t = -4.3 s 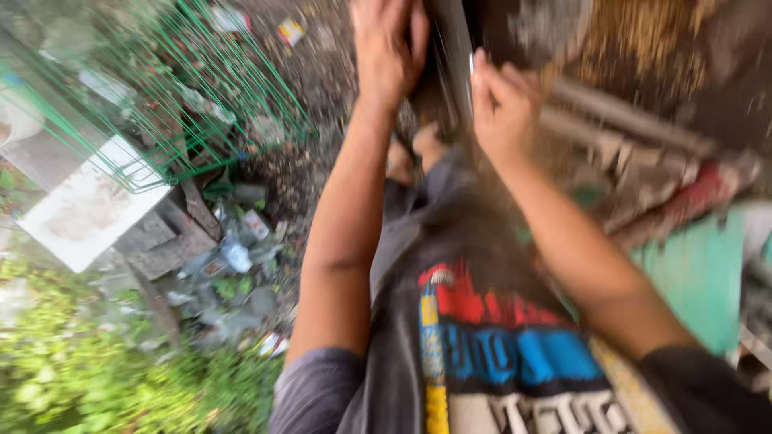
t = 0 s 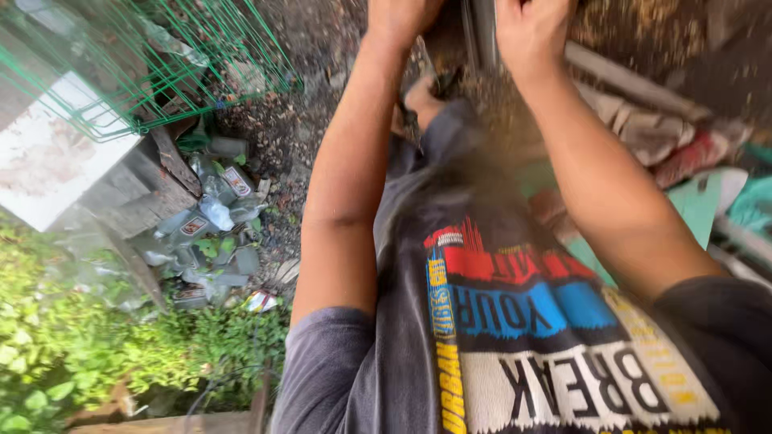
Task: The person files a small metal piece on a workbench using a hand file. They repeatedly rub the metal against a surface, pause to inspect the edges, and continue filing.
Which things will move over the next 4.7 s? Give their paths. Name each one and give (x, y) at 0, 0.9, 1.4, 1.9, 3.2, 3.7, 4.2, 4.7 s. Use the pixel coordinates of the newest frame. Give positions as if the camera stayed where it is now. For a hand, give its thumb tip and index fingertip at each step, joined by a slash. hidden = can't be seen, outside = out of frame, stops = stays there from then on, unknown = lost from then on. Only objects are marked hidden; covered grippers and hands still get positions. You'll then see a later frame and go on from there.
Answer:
small slotted metal blade: hidden hidden (531, 78) (460, 165) (450, 227) (463, 242) (503, 137) (479, 175)
right hand: outside/(518, 19) outside (551, 81)/(551, 68) (502, 175)/(504, 164) (519, 271)/(450, 220) (470, 260)/(434, 247) (495, 145)/(497, 135) (507, 182)/(499, 168)

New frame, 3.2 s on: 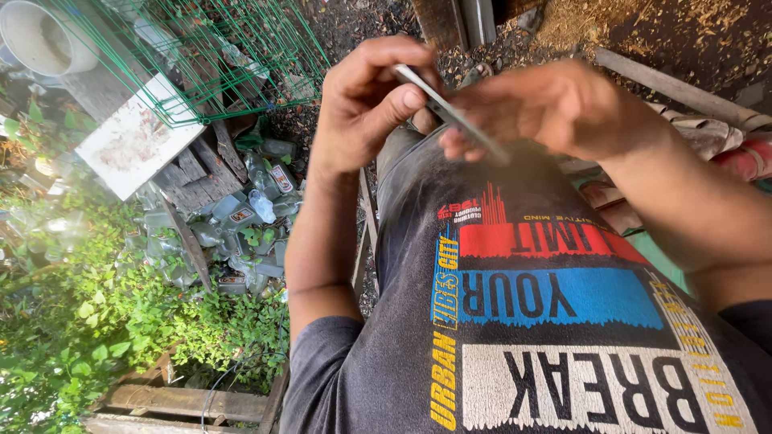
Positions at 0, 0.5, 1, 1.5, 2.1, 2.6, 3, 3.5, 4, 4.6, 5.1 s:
small slotted metal blade: (451, 113) (469, 145) (513, 29) (488, 76) (477, 93) (513, 111) (500, 68) (499, 37) (447, 61) (408, 54) outside
left hand: (422, 95)/(426, 61) (450, 117)/(467, 89) (463, 66)/(460, 30) (441, 90)/(444, 68) (442, 103)/(451, 72) (501, 105)/(522, 61) (470, 90)/(474, 75) (469, 68)/(478, 41) (424, 85)/(424, 61) (396, 97)/(390, 84) (410, 33)/outside
right hand: (520, 144)/(451, 101) (475, 164)/(441, 160) (505, 40)/(507, 29) (518, 80)/(508, 64) (514, 90)/(503, 77) (527, 156)/(489, 147) (519, 78)/(510, 64) (536, 38)/(520, 29) (496, 50)/(480, 37) (415, 48)/(408, 8) outside

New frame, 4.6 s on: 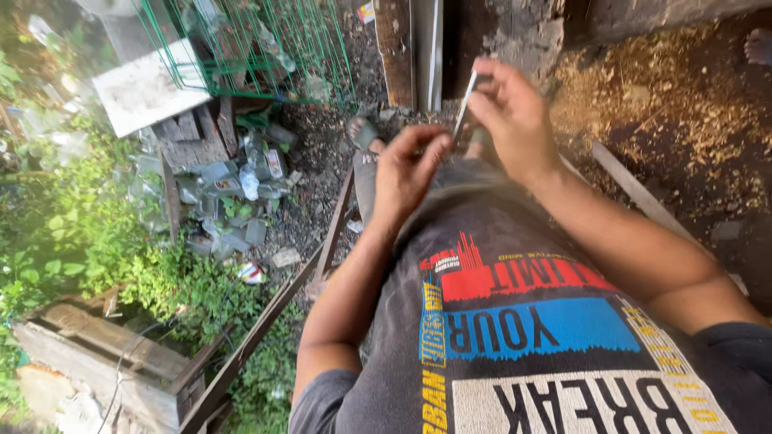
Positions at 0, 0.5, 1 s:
small slotted metal blade: (466, 101) (505, 22) hidden
left hand: (442, 135)/(440, 122) (469, 83)/(458, 47) (534, 59)/(538, 4)
right hand: (475, 98)/(479, 62) (497, 36)/(511, 7) (575, 13)/(576, 25)

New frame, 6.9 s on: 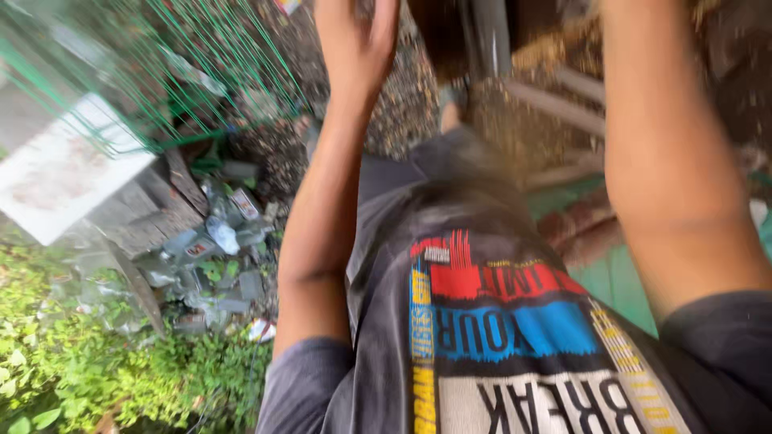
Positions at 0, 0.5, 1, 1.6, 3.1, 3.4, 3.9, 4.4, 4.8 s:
small slotted metal blade: hidden (371, 123) (326, 114) hidden (359, 25) (365, 30) stops
long gray sharpening stone: (489, 36) (489, 36) (443, 46) (395, 58) (408, 49) stops
left hand: (393, 3)/outside (363, 133)/(364, 124) (339, 124)/(318, 98) (375, 21)/(365, 12) (364, 54)/(347, 18) (373, 47)/(360, 15) (371, 50)/(353, 11) (373, 48)/(360, 12) (372, 55)/(355, 19)
right hand: (523, 8)/(525, 21) (424, 86)/(424, 110) (415, 30)/(435, 32) (410, 104)/(413, 12) (402, 110)/(413, 15) (411, 109)/(419, 27) (403, 114)/(414, 30) (404, 117)/(411, 26) (407, 120)/(411, 29)

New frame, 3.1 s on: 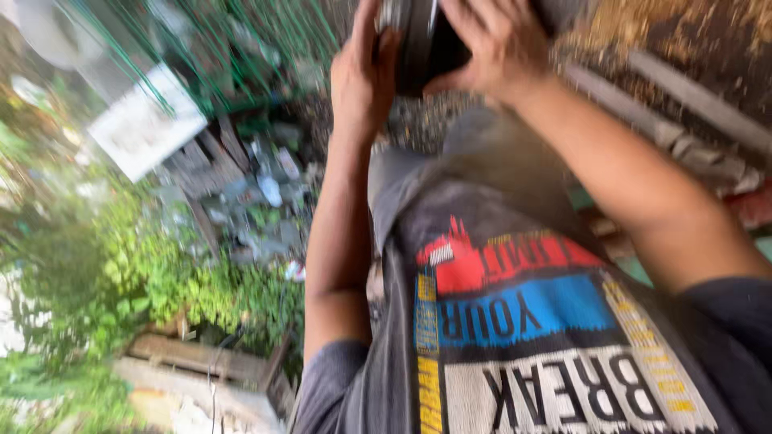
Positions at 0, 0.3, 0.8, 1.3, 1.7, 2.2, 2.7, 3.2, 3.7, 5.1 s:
small slotted metal blade: (387, 14) (395, 18) (399, 20) (401, 19) (399, 23) (401, 45) hidden hidden hidden hidden
left hand: (392, 45)/(374, 7) (402, 37)/(389, 3) (401, 39)/outside (403, 38)/(388, 1) (401, 45)/(384, 7) (407, 36)/outside (403, 59)/(388, 25) (407, 27)/outside (412, 73)/(401, 40) (421, 48)/(411, 21)
right hand: (432, 105)/(447, 1) (442, 102)/(455, 12) (433, 108)/(448, 16) (434, 111)/(445, 12) (437, 115)/(444, 16) (436, 108)/(448, 11) (440, 96)/outside (440, 122)/(453, 30) (450, 119)/(467, 16) (447, 144)/(455, 52)

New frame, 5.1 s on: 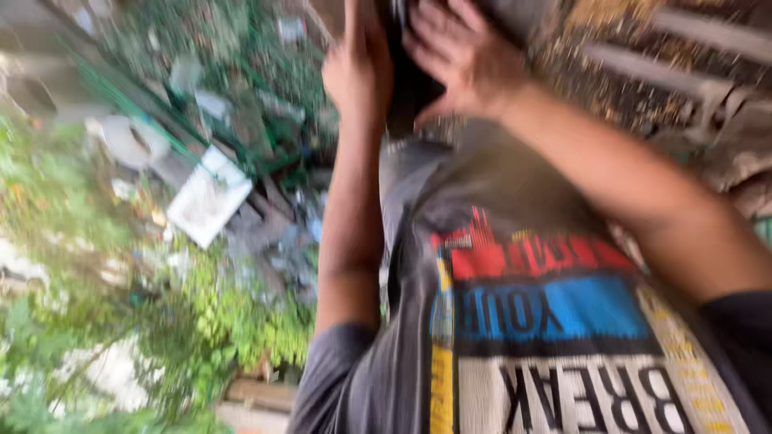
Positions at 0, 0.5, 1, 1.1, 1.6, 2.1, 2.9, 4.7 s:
small slotted metal blade: hidden outside (382, 60) (380, 77) (368, 178) (365, 114) (441, 105) hidden
left hand: (377, 41)/(361, 17) outside outside outside (357, 151)/(389, 158) (347, 148)/(344, 126) (431, 148)/(413, 132) outside
right hand: (418, 127)/(408, 37) (416, 103)/(404, 5) (418, 99)/outside (419, 118)/(416, 28) (401, 127)/(371, 94) (386, 101)/(377, 96) (458, 94)/(449, 80) outside

